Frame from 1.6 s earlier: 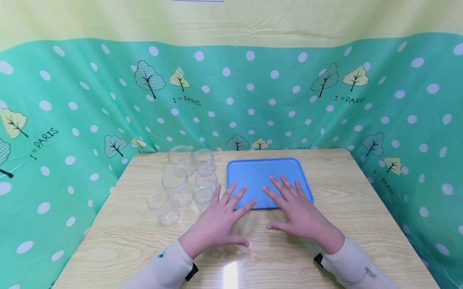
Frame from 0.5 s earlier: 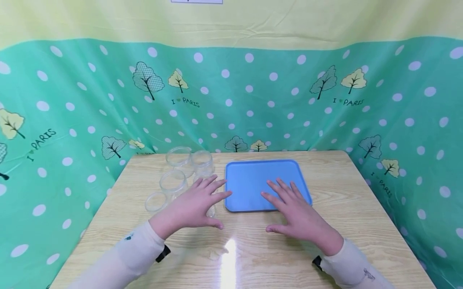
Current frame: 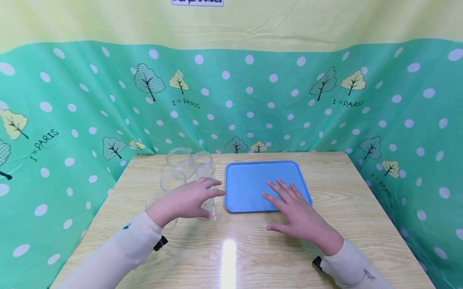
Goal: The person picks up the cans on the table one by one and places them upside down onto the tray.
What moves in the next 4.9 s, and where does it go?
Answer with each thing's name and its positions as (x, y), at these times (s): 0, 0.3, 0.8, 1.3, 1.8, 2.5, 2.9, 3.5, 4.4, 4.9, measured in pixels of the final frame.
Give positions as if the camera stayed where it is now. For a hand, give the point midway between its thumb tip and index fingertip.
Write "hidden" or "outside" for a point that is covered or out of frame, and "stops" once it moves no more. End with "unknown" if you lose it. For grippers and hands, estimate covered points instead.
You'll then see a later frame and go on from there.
small clear plastic jar: (207, 207) (207, 207) (207, 207) (207, 208) (208, 209) (211, 210) (215, 204) (221, 198) (235, 193) (245, 196)
left hand: (215, 206) (212, 206) (209, 207) (203, 205) (203, 206) (205, 206) (206, 202) (208, 197) (217, 195) (224, 197)
right hand: (263, 213) (264, 211) (265, 211) (266, 212) (267, 212) (269, 210) (270, 207) (271, 204) (274, 199) (275, 199)

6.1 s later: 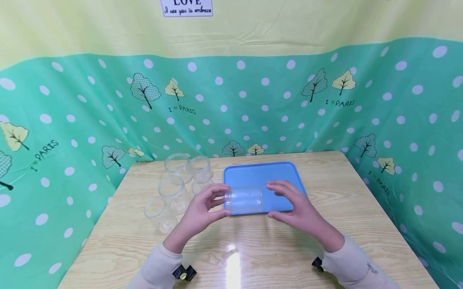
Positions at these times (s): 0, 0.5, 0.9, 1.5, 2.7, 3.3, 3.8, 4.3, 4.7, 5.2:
small clear plastic jar: (243, 200) (247, 201) (249, 202) (249, 202) (252, 201) (257, 198) (260, 189) (265, 179) (269, 173) (269, 166)
left hand: (227, 203) (230, 204) (232, 206) (232, 207) (232, 204) (230, 205) (232, 209) (235, 212) (237, 214) (237, 216)
right hand: (265, 202) (263, 206) (263, 206) (262, 207) (266, 204) (270, 200) (274, 191) (278, 179) (278, 170) (273, 161)

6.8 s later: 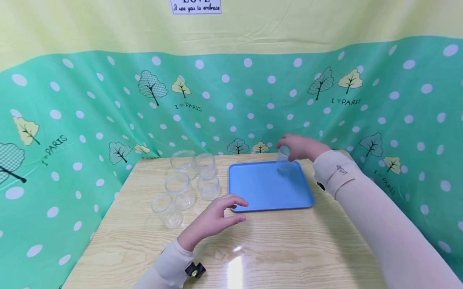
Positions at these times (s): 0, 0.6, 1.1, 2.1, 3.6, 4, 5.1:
right hand: (282, 155) (286, 157) (287, 157) (286, 158) (287, 155) (283, 152) (285, 180)

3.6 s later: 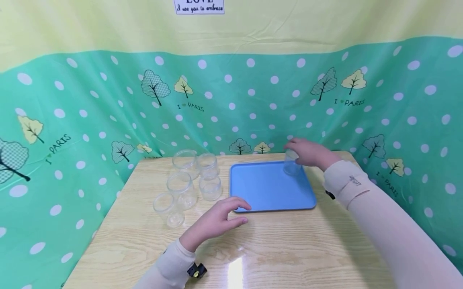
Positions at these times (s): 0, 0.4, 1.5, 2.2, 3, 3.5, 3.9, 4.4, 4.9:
left hand: (247, 217) (247, 216) (247, 217) (247, 217) (245, 217) (240, 214) (235, 216) (222, 208) (201, 203)
right hand: (289, 156) (285, 152) (287, 181) (283, 185) (282, 185) (282, 186) stops

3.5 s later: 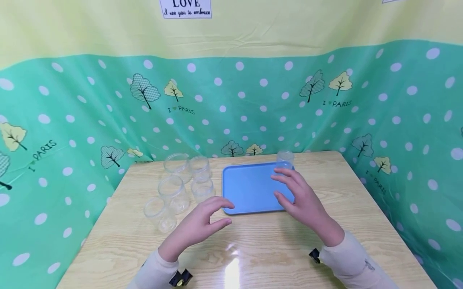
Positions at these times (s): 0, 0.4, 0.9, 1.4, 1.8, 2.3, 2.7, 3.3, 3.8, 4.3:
left hand: (231, 216) (226, 218) (213, 211) (192, 206) (179, 203) (164, 204) (158, 205) stops

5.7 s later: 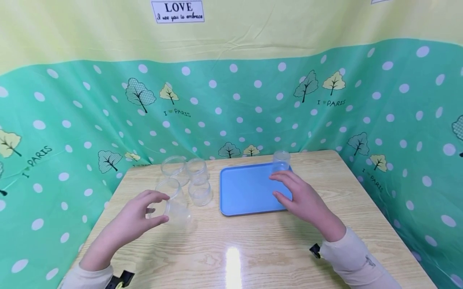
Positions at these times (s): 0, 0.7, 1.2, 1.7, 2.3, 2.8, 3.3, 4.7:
tall clear plastic jar: (174, 213) (187, 196) (194, 192) (202, 187) (213, 188) (226, 196) (231, 199) (238, 199)
left hand: (165, 211) (173, 194) (177, 190) (183, 185) (191, 187) (206, 194) (211, 199) (217, 198)
right hand: (269, 188) (271, 186) (272, 185) (274, 183) (274, 184) (274, 184) (272, 185) (257, 200)

